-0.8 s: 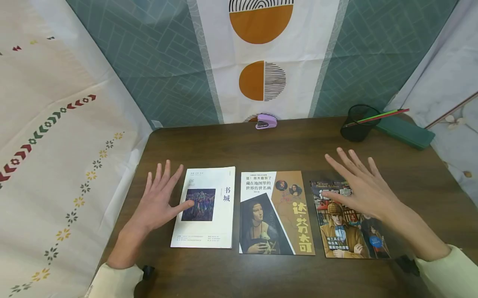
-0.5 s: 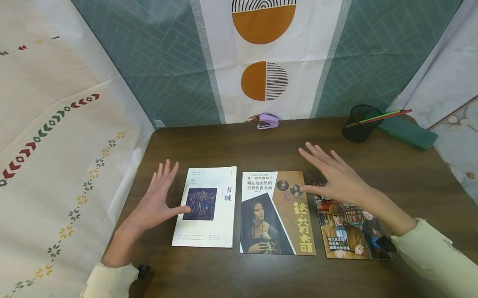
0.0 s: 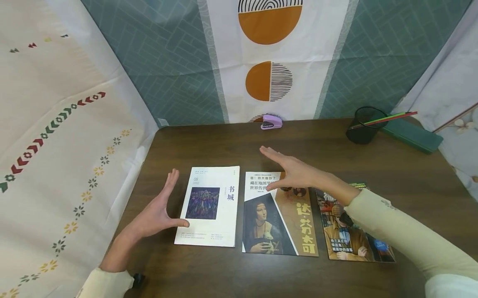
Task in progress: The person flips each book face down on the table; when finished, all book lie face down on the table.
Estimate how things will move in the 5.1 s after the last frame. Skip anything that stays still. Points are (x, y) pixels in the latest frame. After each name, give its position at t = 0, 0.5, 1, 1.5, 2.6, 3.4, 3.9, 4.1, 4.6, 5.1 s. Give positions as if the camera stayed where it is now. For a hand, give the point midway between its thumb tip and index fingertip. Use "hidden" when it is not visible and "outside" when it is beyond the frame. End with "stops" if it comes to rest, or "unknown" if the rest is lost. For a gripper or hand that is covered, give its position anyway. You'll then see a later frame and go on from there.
white and pale green magazine: (209, 204) (209, 204) (209, 204) (210, 205) (206, 200) (202, 171) (199, 160) (197, 156) (197, 161) (205, 176)
left hand: (181, 198) (183, 213) (185, 226) (187, 224) (181, 216) (170, 182) (159, 167) (154, 161) (152, 168) (165, 198)
right hand: (262, 169) (236, 177) (230, 177) (230, 176) (230, 176) (230, 169) (234, 161) (235, 155) (238, 141) (228, 140)

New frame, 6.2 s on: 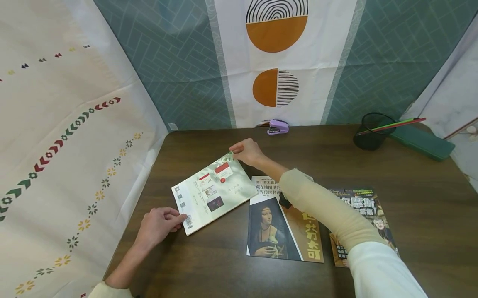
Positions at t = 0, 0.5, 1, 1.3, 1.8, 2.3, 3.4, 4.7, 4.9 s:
white and pale green magazine: (214, 191) (215, 193) (215, 194) (215, 194) (215, 194) (215, 194) (212, 194) (215, 203) (216, 205)
left hand: (181, 219) (180, 220) (168, 204) (165, 186) (179, 186) (182, 190) (181, 199) (185, 229) (185, 232)
right hand: (229, 153) (230, 161) (231, 165) (233, 171) (237, 184) (243, 185) (240, 179) (236, 175) (236, 175)

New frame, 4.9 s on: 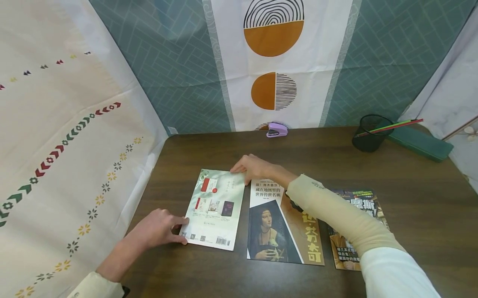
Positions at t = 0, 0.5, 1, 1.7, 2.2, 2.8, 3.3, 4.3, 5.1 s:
tan and white Da Vinci art book: (283, 219) (283, 219) (283, 219) (283, 219) (283, 219) (283, 219) (286, 219) (289, 210) (284, 170)
left hand: (185, 235) (185, 238) (182, 211) (232, 192) (252, 226) (256, 244) (257, 243) (255, 214) (235, 172)
right hand: (235, 178) (235, 178) (240, 169) (280, 178) (302, 185) (306, 188) (306, 191) (307, 190) (324, 175)

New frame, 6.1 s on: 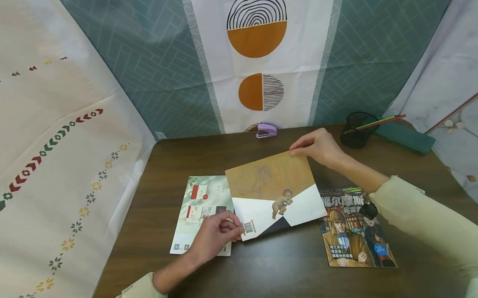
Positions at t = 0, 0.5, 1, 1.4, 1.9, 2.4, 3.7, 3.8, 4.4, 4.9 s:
tan and white Da Vinci art book: (275, 194) (276, 202) (273, 204) (272, 205) (272, 206) (272, 206) (274, 212) (273, 214) (273, 215) (275, 218)
left hand: (240, 232) (255, 247) (258, 248) (259, 249) (245, 217) (236, 206) (239, 220) (239, 223) (243, 228) (244, 238)
right hand: (289, 151) (276, 157) (270, 159) (270, 161) (279, 178) (299, 195) (304, 193) (304, 192) (301, 192) (296, 190)

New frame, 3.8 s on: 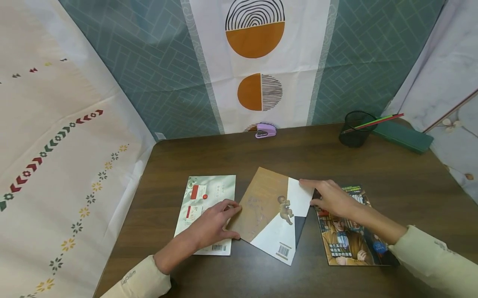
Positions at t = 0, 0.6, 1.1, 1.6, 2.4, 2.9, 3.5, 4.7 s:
left hand: (239, 223) (242, 228) (244, 237) (243, 242) (241, 244) (241, 244) (246, 207) (334, 230)
right hand: (303, 192) (300, 191) (295, 190) (292, 190) (291, 189) (291, 189) (311, 174) (354, 185)

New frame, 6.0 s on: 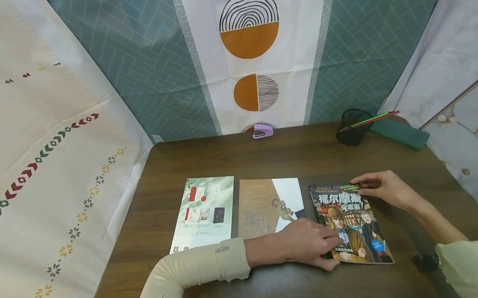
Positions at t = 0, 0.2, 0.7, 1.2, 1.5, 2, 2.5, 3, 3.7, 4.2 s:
dark Sherlock Holmes book: (350, 222) (351, 221) (357, 210) (366, 195) (356, 180) (345, 176) (338, 178) (331, 173) (322, 180) (322, 192)
left hand: (337, 252) (338, 247) (337, 221) (328, 202) (323, 193) (316, 183) (306, 188) (291, 191) (289, 207) (299, 226)
right hand: (353, 188) (355, 188) (358, 189) (359, 189) (365, 186) (364, 183) (369, 176) (371, 154) (351, 144) (336, 150)

